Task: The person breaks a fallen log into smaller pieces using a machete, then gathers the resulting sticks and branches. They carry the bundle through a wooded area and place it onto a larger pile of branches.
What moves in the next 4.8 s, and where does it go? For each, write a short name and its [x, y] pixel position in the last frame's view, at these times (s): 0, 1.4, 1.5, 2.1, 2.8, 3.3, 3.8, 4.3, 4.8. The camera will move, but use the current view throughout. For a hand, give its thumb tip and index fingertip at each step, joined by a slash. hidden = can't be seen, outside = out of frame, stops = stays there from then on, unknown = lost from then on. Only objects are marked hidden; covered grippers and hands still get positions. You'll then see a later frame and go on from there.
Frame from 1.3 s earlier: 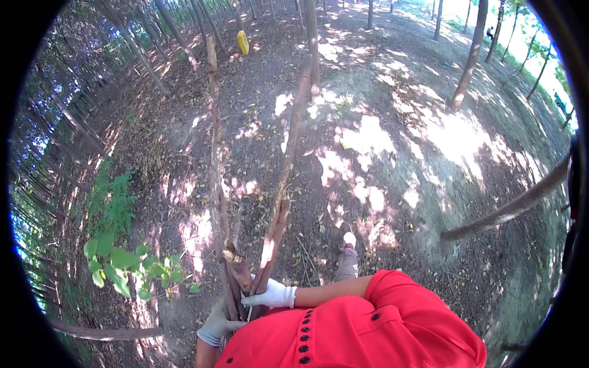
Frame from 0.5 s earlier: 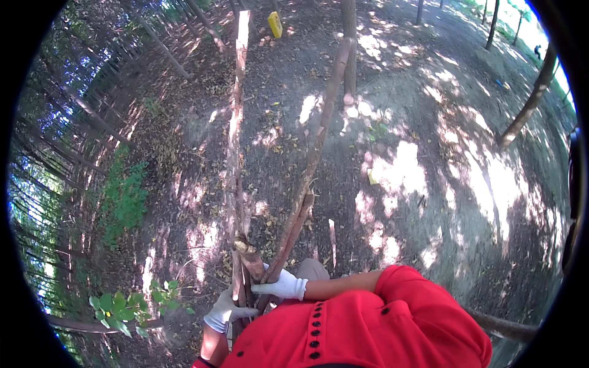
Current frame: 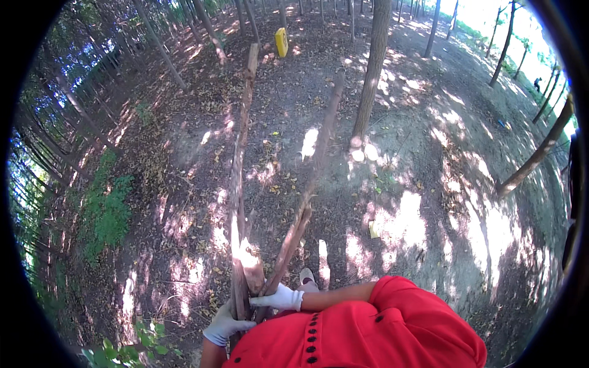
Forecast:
bundle of long thin branches: [238, 248] [248, 74] [247, 73] [263, 52] [286, 38] [289, 30] [295, 28] [290, 21] [294, 9]
bundle of sticks with a thick split log: [278, 262] [267, 81] [266, 80] [276, 58] [297, 41] [299, 34] [311, 25] [313, 11] [319, 5]
left hand: [254, 323]/[248, 297] [256, 91]/[255, 94] [255, 89]/[253, 92] [270, 63]/[266, 65] [292, 43]/[290, 46] [292, 31]/[290, 34] [298, 29]/[294, 30] [294, 23]/[288, 22] [299, 13]/[294, 11]
right hand: [251, 302]/[246, 286] [254, 89]/[252, 93] [253, 87]/[251, 91] [268, 61]/[266, 65] [290, 42]/[288, 43] [294, 34]/[292, 36] [307, 25]/[306, 27] [310, 12]/[310, 12] [317, 5]/[318, 5]

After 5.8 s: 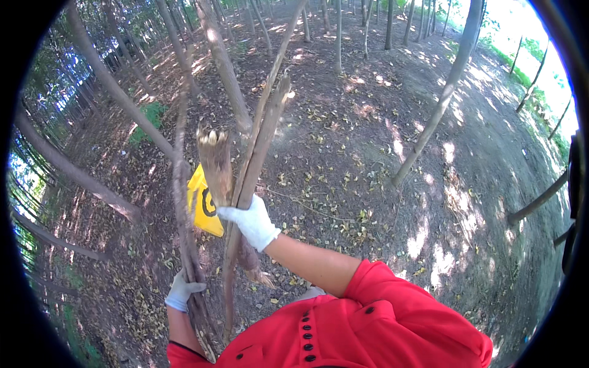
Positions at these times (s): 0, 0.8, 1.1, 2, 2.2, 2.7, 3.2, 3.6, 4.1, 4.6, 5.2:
bundle of long thin branches: [188, 244] [267, 179] [275, 152] [286, 100] [290, 87] [289, 65] [278, 52] [277, 49] [284, 37] [290, 30] [289, 25]
bundle of sticks with a thick split log: [237, 189] [302, 104] [302, 84] [303, 69] [306, 63] [305, 46] [293, 36] [295, 32] [301, 23] [304, 21] [301, 17]
left hand: [204, 288]/[199, 270] [276, 171]/[280, 169] [279, 156]/[283, 157] [290, 108]/[292, 113] [297, 93]/[298, 98] [302, 70]/[302, 75] [286, 59]/[287, 61] [283, 59]/[283, 59] [293, 45]/[293, 45] [295, 33]/[295, 36] [292, 26]/[292, 30]
right hand: [222, 211]/[224, 198] [294, 116]/[289, 115] [297, 91]/[294, 92] [298, 69]/[299, 72] [302, 64]/[303, 67] [301, 46]/[301, 49] [290, 36]/[290, 40] [291, 32]/[291, 35] [299, 22]/[298, 26] [300, 21]/[300, 23] [298, 16]/[298, 18]

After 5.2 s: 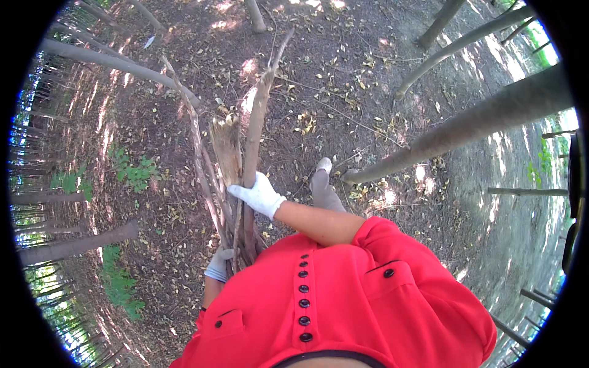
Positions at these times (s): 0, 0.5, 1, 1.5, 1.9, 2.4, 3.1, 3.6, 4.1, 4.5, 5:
bundle of long thin branches: [214, 202] [220, 103] [229, 40] [261, 10] outside outside outside outside outside outside outside
bundle of sticks with a thick split log: [243, 170] [255, 56] [263, 4] outside outside outside outside outside outside outside outside
left hand: [236, 251]/[240, 241] [234, 144]/[237, 143] [237, 64]/[239, 65] [262, 25]/[264, 32] outside outside outside outside outside outside outside
right hand: [230, 189]/[233, 176] [242, 67]/[247, 66] [251, 9]/[255, 12] outside outside outside outside outside outside outside outside

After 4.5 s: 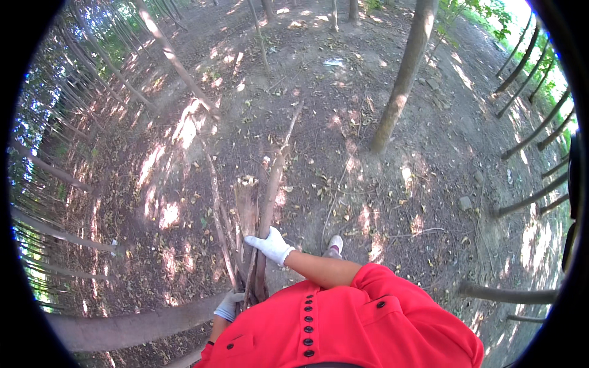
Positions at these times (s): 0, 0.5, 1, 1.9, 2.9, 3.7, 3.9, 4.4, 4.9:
bundle of long thin branches: [227, 248] [238, 165] [243, 103] [271, 45] [280, 16] [276, 3] [277, 3] outside outside
bundle of sticks with a thick split log: [260, 219] [267, 127] [268, 74] [289, 27] [293, 3] outside outside outside outside
left hand: [246, 295]/[250, 292] [252, 202]/[255, 200] [246, 125]/[250, 128] [276, 51]/[277, 57] [284, 20]/[284, 22] [281, 4]/[281, 6] [281, 4]/[281, 7] outside outside
right hand: [246, 237]/[250, 231] [257, 137]/[261, 140] [259, 80]/[262, 84] [284, 27]/[285, 32] [290, 2]/[291, 6] outside outside outside outside

